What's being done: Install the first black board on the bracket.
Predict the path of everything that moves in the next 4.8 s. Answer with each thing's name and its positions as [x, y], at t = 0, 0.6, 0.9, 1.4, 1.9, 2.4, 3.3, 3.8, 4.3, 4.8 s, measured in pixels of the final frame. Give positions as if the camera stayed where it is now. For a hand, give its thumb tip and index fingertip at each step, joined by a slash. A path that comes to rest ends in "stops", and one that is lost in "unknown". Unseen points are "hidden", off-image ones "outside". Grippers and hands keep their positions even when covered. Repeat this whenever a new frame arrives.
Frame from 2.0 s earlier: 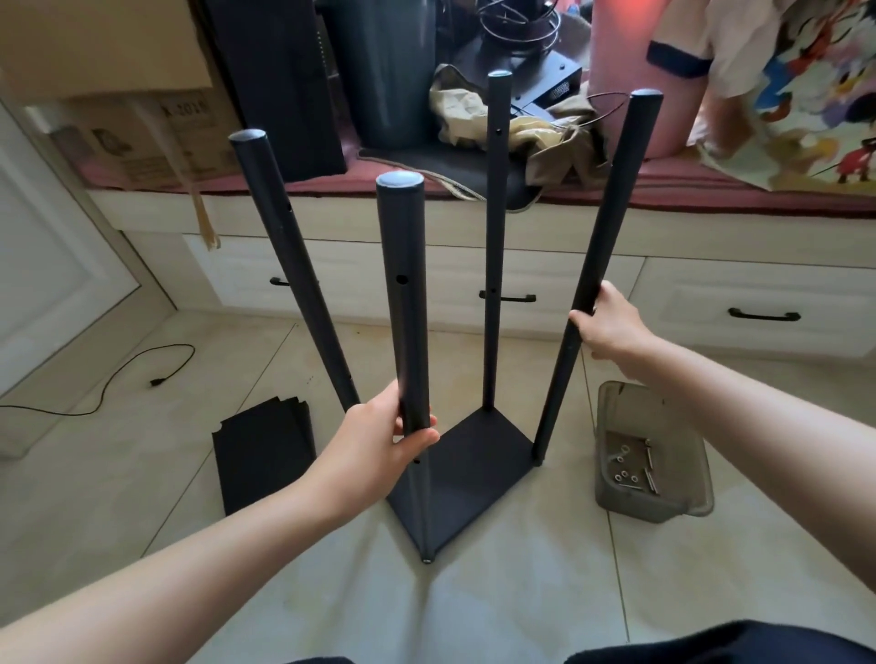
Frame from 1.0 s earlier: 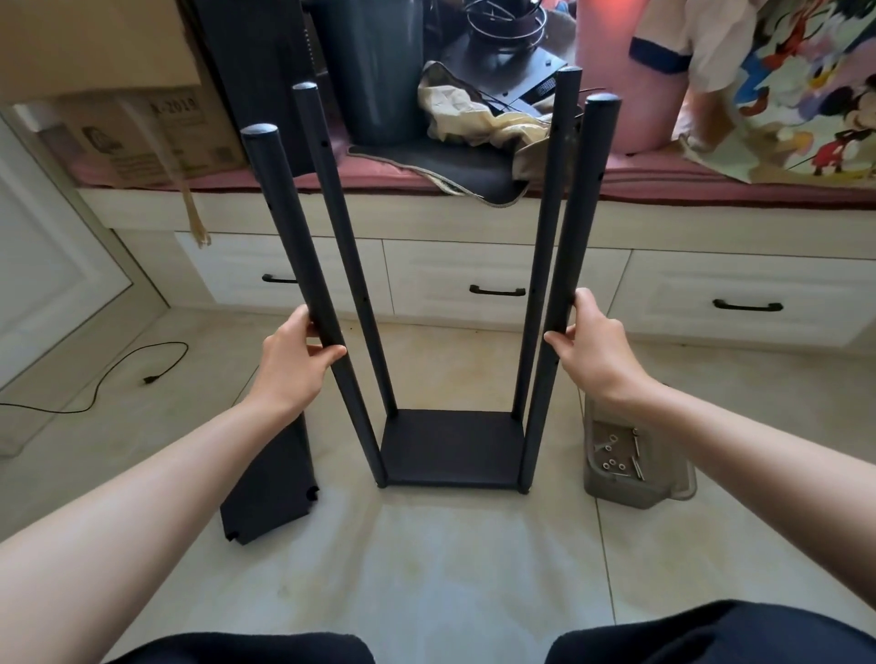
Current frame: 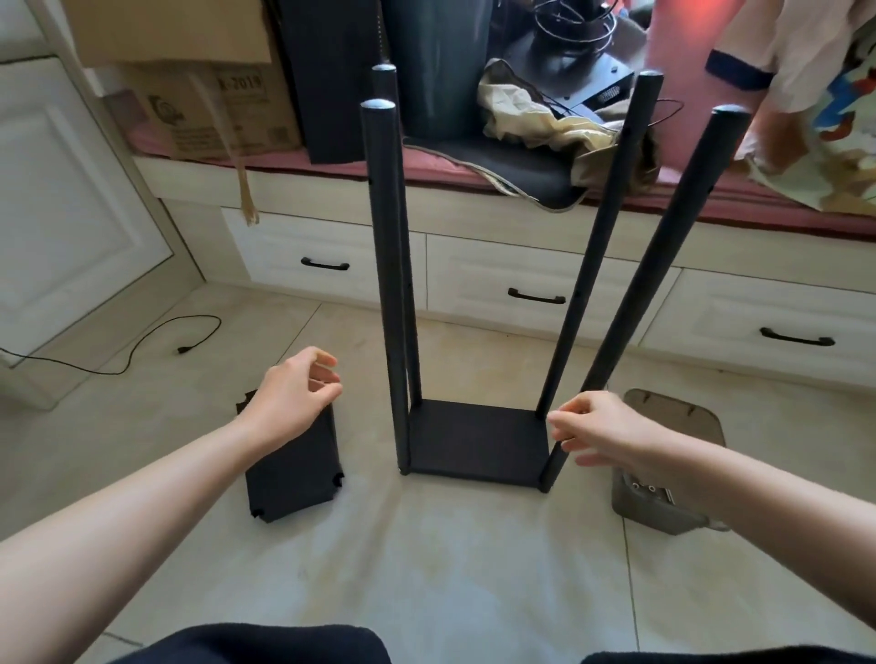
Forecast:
black board with notched corners: [293, 459] [293, 459] [293, 459] [297, 451] [302, 443] [287, 404] [386, 340] [437, 238] [494, 85] [512, 90]
left hand: [337, 383]/[334, 364] [246, 484]/[243, 480] [255, 495]/[237, 487] [269, 498]/[257, 491] [269, 476]/[266, 478] [253, 454]/[256, 449] [114, 323]/[178, 351] [164, 228]/[201, 237] outside/[263, 19] [357, 17]/[353, 43]
right hand: [547, 411]/[551, 423] [370, 461]/[379, 473] [342, 457]/[354, 468] [322, 481]/[347, 467] [332, 470]/[338, 466] [329, 429]/[341, 416] [556, 306]/[542, 323] [699, 183]/[660, 217] [754, 7]/[759, 18] [670, 50]/[685, 56]

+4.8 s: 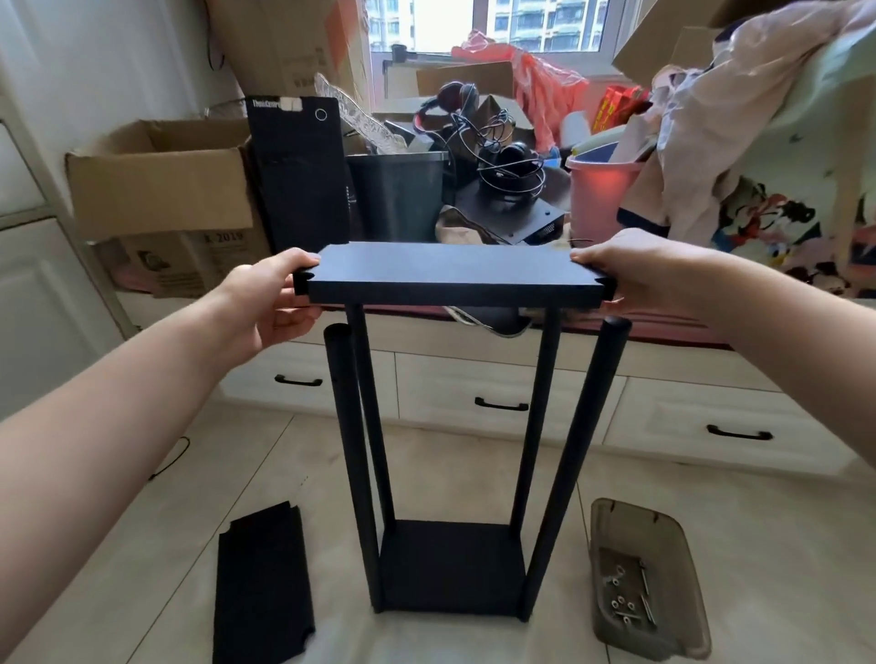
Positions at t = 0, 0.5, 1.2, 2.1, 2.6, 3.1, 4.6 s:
black board with notched corners: [453, 271] [467, 291] [468, 309] [469, 316] [466, 323] [464, 338] [457, 397]
left hand: [319, 255]/[317, 271] [344, 279]/[347, 293] [346, 308]/[357, 315] [354, 316]/[363, 327] [355, 313]/[363, 320] [357, 326]/[372, 312] [364, 375]/[358, 353]
right hand: [568, 261]/[578, 269] [570, 278]/[585, 292] [571, 285]/[574, 305] [569, 291]/[566, 301] [568, 294]/[561, 308] [565, 313]/[559, 329] [552, 379]/[542, 393]

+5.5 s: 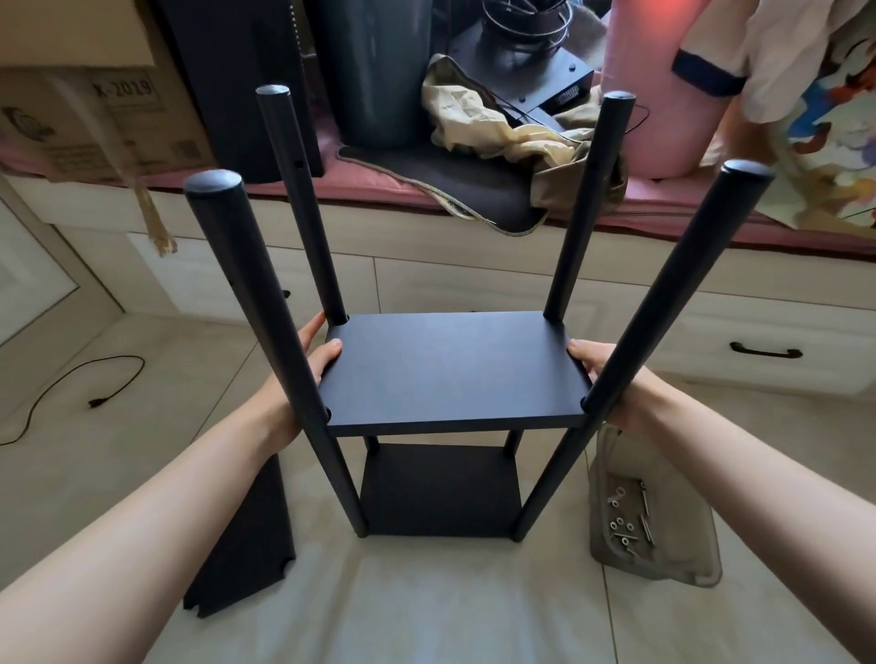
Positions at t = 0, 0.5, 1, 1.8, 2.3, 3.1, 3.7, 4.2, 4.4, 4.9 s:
black four-pole rack frame with base: [439, 485] [439, 485] [439, 485] [439, 485] [439, 485] [441, 513] [448, 511] [462, 512] stops
black board with notched corners: [450, 368] [449, 382] [448, 384] [447, 390] [446, 397] [449, 415] [438, 396] [439, 395] stops
left hand: [339, 337]/[326, 307] [340, 355]/[330, 326] [340, 356]/[329, 327] [354, 379]/[344, 359] [334, 374]/[346, 373] [310, 415]/[328, 415] [439, 445]/[436, 442] [449, 471]/[439, 446] [453, 444]/[442, 432] [452, 449]/[438, 427]
right hand: [563, 338]/[550, 358] [556, 351]/[541, 367] [553, 359]/[539, 380] [544, 390]/[530, 385] [543, 397]/[530, 392] [547, 437]/[538, 423] [515, 450]/[511, 441] [515, 448]/[513, 432] [519, 439]/[513, 431] [536, 435]/[525, 437]

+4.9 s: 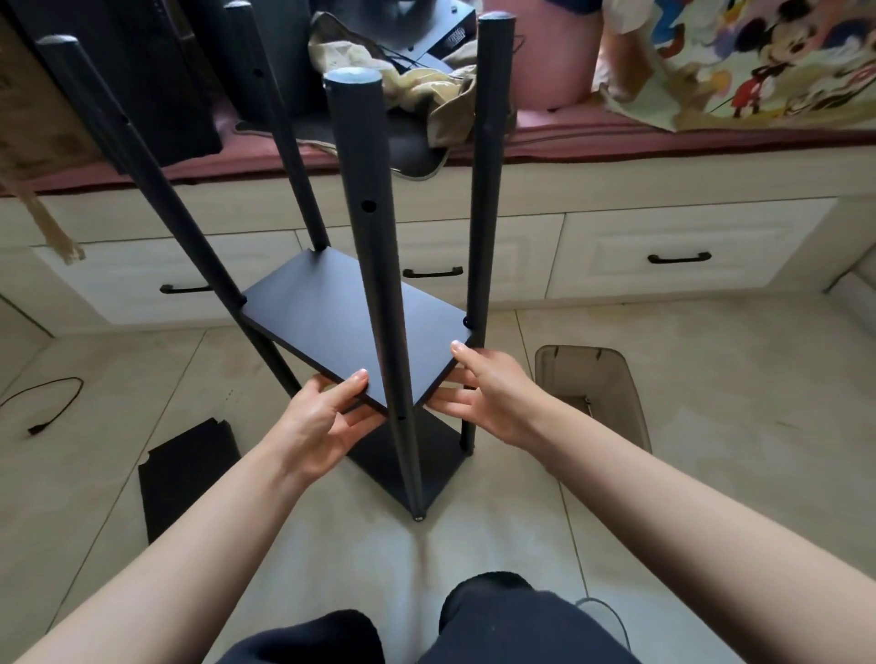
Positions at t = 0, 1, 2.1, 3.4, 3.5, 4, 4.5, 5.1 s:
black board with notched corners: [356, 326] [376, 323] [386, 324] [375, 320] stops
translucent gray plastic hardware box: [593, 397] [557, 423] [553, 441] stops
left hand: [371, 376]/[361, 364] [402, 368]/[396, 361] [402, 366]/[400, 354] [416, 363]/[402, 355] stops
right hand: [448, 349]/[441, 354] [524, 479]/[528, 463] [541, 463]/[526, 455] [478, 429]/[487, 424] [480, 430]/[488, 424] [477, 429]/[485, 425] [475, 421]/[484, 418] [459, 405]/[470, 403]

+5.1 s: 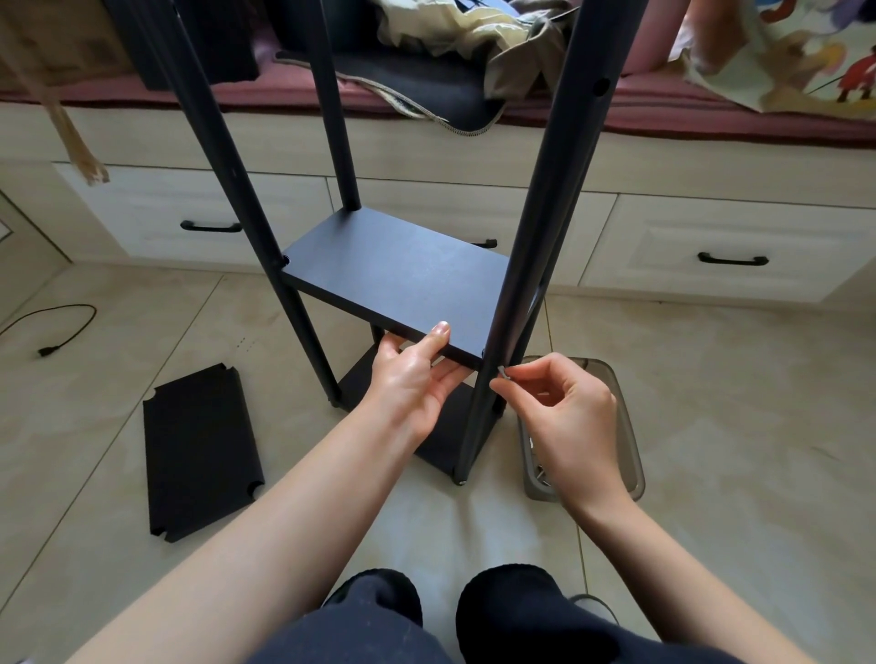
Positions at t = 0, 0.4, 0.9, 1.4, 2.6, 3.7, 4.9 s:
long silver screw: [502, 372] [503, 371] [501, 368] [496, 365] [487, 359] stops
left hand: [448, 329]/[432, 319] [449, 328]/[432, 318] [452, 323]/[428, 314] [454, 320]/[428, 308] [454, 318]/[430, 307] [454, 308]/[429, 294] [455, 309]/[429, 294]
right hand: [493, 381]/[506, 380] [494, 381]/[507, 381] [498, 380]/[514, 377] [497, 379]/[512, 381] [500, 374]/[507, 374] [499, 367]/[509, 371] [493, 361]/[505, 367]

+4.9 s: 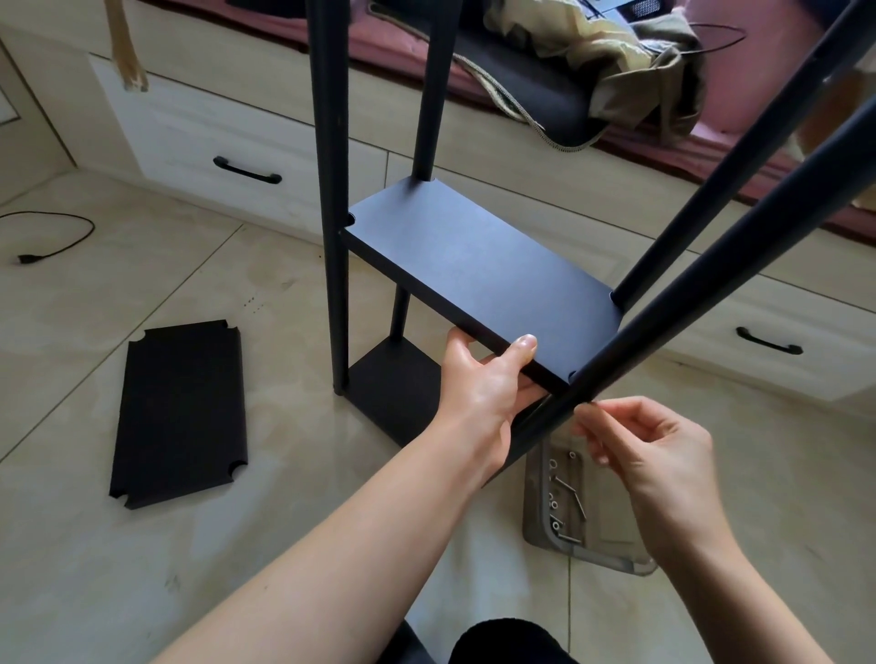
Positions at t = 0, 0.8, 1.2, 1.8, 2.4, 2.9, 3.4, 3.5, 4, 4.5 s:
black board with notched corners: [480, 275] [484, 278] [484, 279] [485, 283] [481, 292] [480, 298] [496, 287] [497, 286] [511, 294] [516, 303]
long silver screw: [580, 408] hidden hidden hidden [556, 445] stops
left hand: [535, 339]/[504, 313] [537, 337]/[510, 307] [535, 340]/[512, 308] [525, 346]/[515, 320] [519, 360]/[513, 334] [513, 405]/[450, 284] [566, 455]/[548, 357] [562, 451]/[545, 358] [580, 469]/[478, 287] [575, 464]/[518, 335]
right hand: [576, 410]/[584, 420] [571, 414]/[577, 379] [569, 416]/[577, 384] [560, 431]/[620, 335] [616, 356]/[576, 355] [589, 367]/[570, 349] [597, 366]/[578, 343] stops

